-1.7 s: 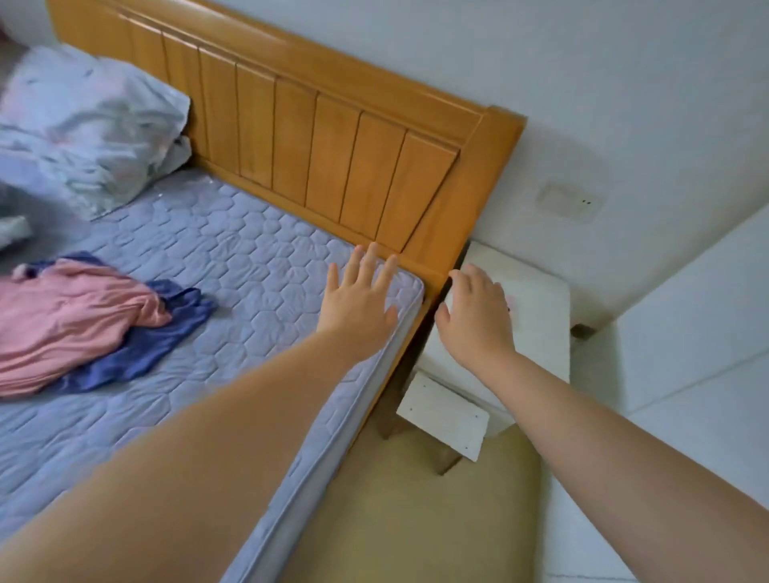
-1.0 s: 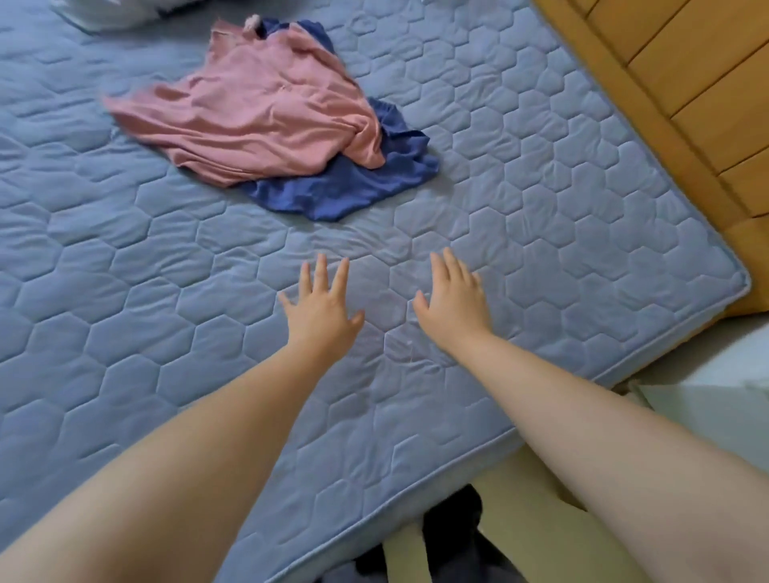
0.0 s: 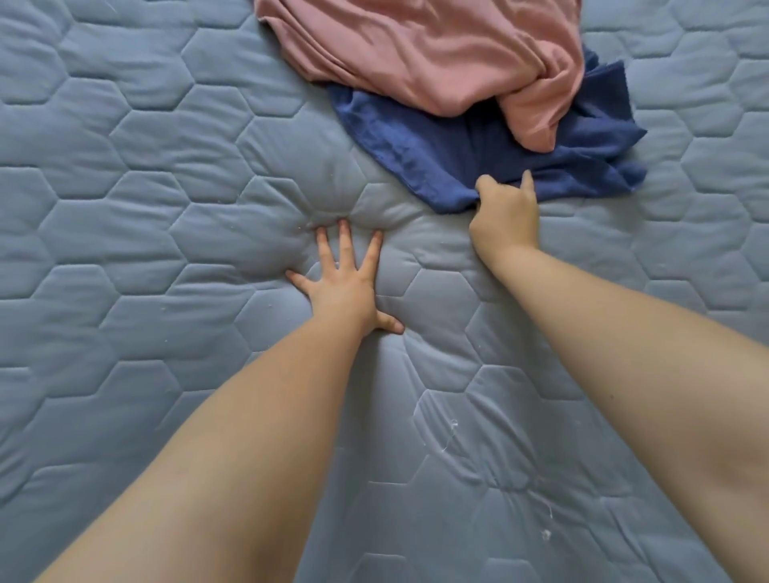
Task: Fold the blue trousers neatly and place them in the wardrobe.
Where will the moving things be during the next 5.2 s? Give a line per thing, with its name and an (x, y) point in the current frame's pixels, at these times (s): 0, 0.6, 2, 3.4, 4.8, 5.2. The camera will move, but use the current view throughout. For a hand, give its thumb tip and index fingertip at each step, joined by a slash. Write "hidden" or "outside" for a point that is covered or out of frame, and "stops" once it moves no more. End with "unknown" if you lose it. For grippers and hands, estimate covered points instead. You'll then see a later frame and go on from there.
blue trousers: (481, 154) (501, 331) (718, 499) outside (544, 564) (547, 553)
pink shirt: (433, 50) (451, 128) (461, 159) stops
left hand: (408, 326)/(378, 227) (401, 362)/(401, 273) (657, 528)/(723, 460) unknown
right hand: (498, 204)/(485, 200) (502, 410)/(506, 417) outside outside (508, 573)/outside (496, 582)/outside

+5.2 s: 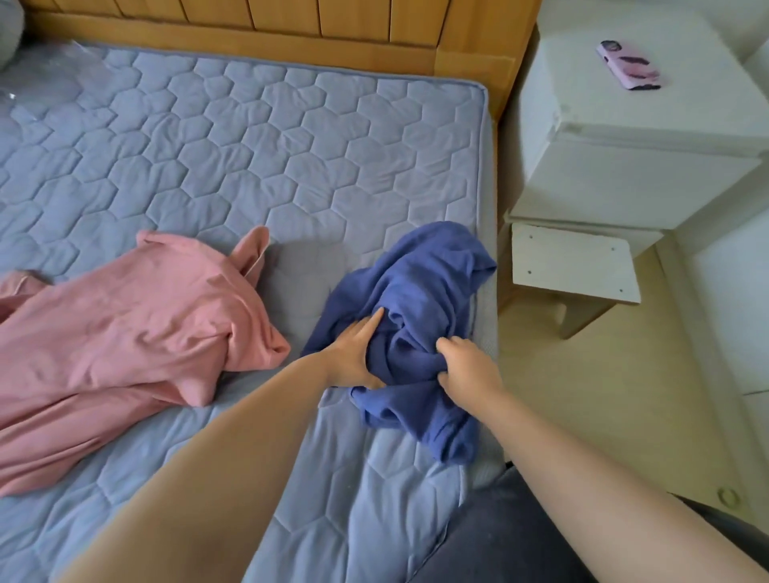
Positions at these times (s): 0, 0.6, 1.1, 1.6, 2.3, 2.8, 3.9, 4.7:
blue trousers: (411, 327) (462, 309) (457, 311) (457, 324) (466, 322) (467, 312) outside outside
left hand: (389, 386)/(378, 305) (352, 323)/(344, 293) (400, 393)/(412, 360) (368, 337)/(376, 327) (418, 369)/(427, 365) (423, 380)/(424, 371) outside unknown
right hand: (441, 364)/(444, 357) (570, 303)/(577, 287) (421, 372)/(426, 332) (520, 362)/(510, 335) (508, 376)/(512, 347) (489, 402)/(488, 390) outside unknown

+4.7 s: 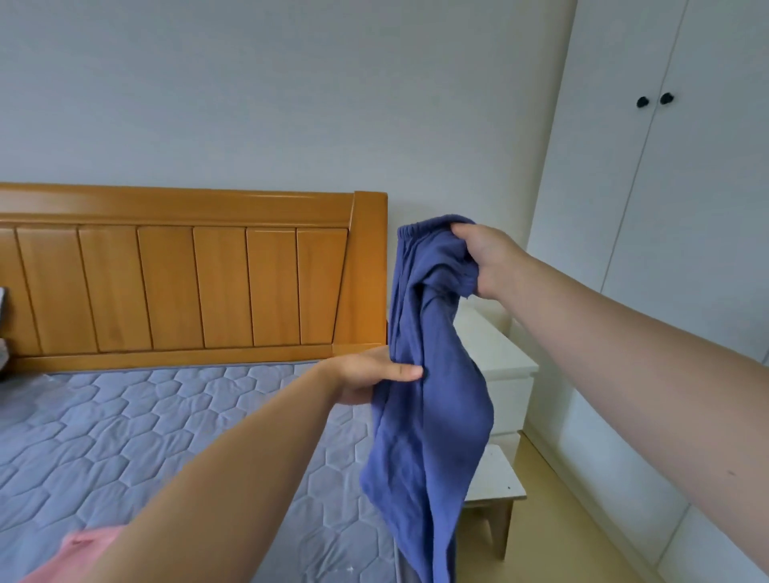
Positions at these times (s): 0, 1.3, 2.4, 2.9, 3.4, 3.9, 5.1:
blue trousers: (433, 397) (294, 509) (299, 509) (304, 524) (308, 534) (325, 517) (317, 492)
left hand: (436, 378)/(444, 364) (318, 577)/outside outside outside outside (330, 483)/(332, 478) outside/(396, 578)
right hand: (445, 232)/(439, 238) (399, 578)/outside outside outside outside (421, 573)/(419, 569) (453, 558)/(456, 561)

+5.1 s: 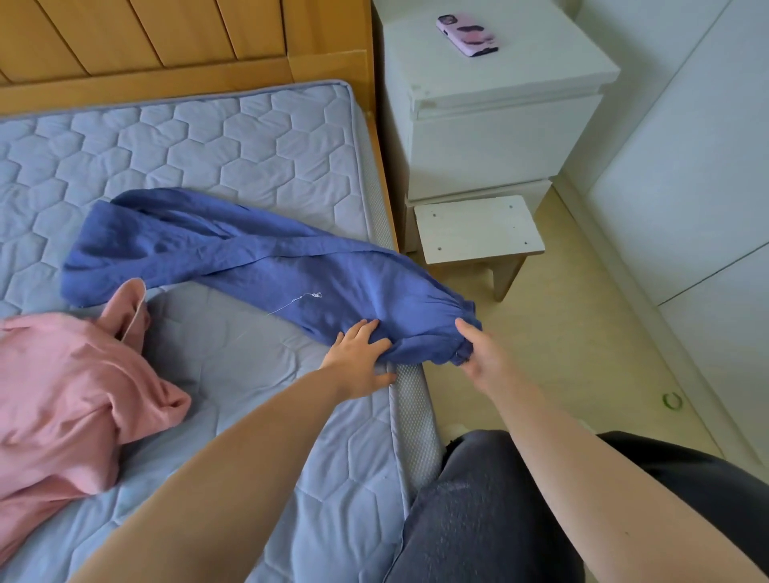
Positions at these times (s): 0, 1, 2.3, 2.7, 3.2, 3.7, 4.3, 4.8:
blue trousers: (282, 267) (263, 266) (252, 268) (243, 267) (244, 267) (239, 266) (239, 265) (225, 237)
left hand: (394, 372)/(388, 341) (388, 329)/(382, 326) (394, 304)/(406, 309) (369, 299)/(395, 299) (403, 305)/(409, 293) (388, 294)/(384, 300) (402, 282)/(392, 291) (471, 210)/(428, 134)
right hand: (453, 325)/(456, 329) (437, 323)/(448, 318) (423, 293)/(427, 293) (416, 338)/(413, 309) (423, 313)/(410, 304) (419, 282)/(411, 288) (410, 291)/(409, 294) (486, 94)/(483, 84)

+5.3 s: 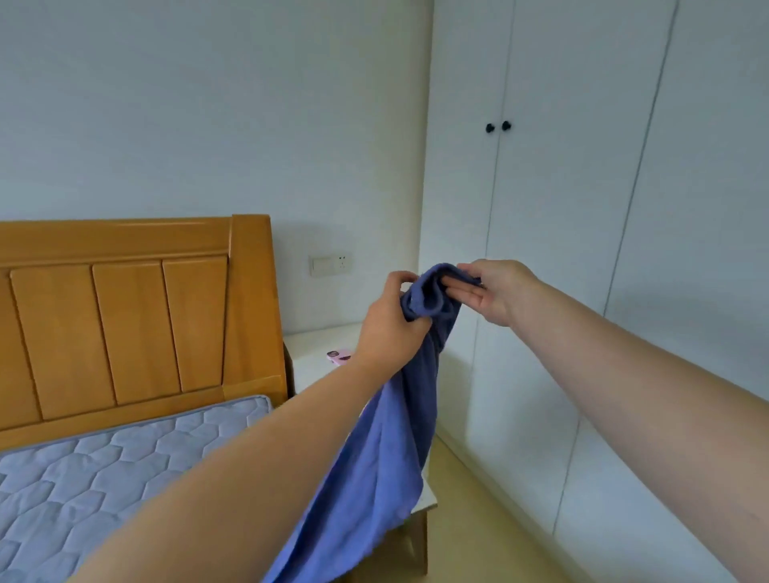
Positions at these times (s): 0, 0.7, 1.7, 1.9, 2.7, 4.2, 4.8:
blue trousers: (387, 445) (435, 426) (422, 422) (347, 383) (236, 445) outside outside
left hand: (424, 309)/(420, 280) (450, 274)/(458, 271) (352, 271)/(350, 275) (286, 233)/(291, 231) (172, 433)/(181, 428) outside outside/(165, 575)
right hand: (462, 274)/(453, 268) (518, 280)/(516, 283) (423, 255)/(435, 254) (349, 226)/(353, 234) (251, 411)/(250, 418) outside (239, 556)/(237, 543)

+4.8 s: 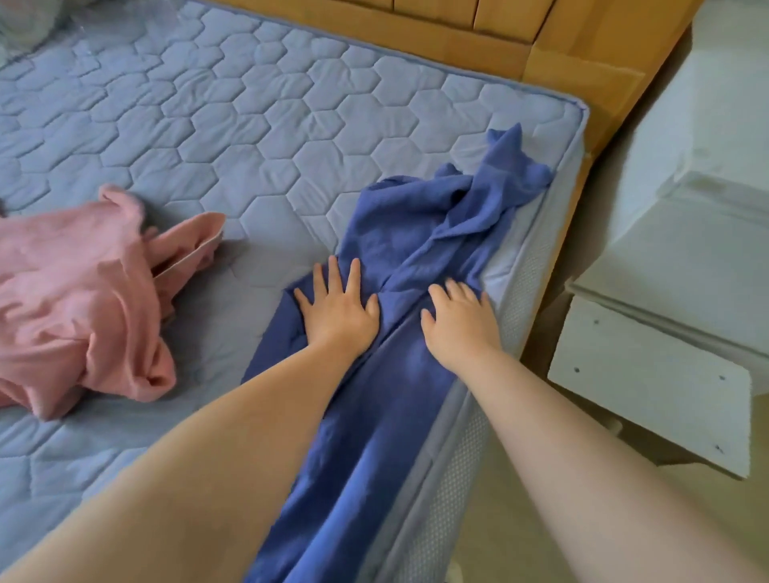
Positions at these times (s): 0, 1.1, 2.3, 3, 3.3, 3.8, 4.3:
blue trousers: (390, 355) (406, 403) (404, 382) (365, 359) (403, 342) (353, 355) (339, 346)
left hand: (370, 292)/(353, 258) (329, 259)/(329, 258) (378, 231)/(381, 218) (416, 162)/(421, 166) (357, 177)/(354, 181) (471, 224)/(460, 204) (441, 170)/(440, 194)
right hand: (424, 304)/(432, 285) (419, 165)/(422, 162) (427, 107)/(422, 85) (493, 126)/(494, 129) (447, 113)/(448, 115) (536, 136)/(508, 135) (517, 116)/(513, 121)

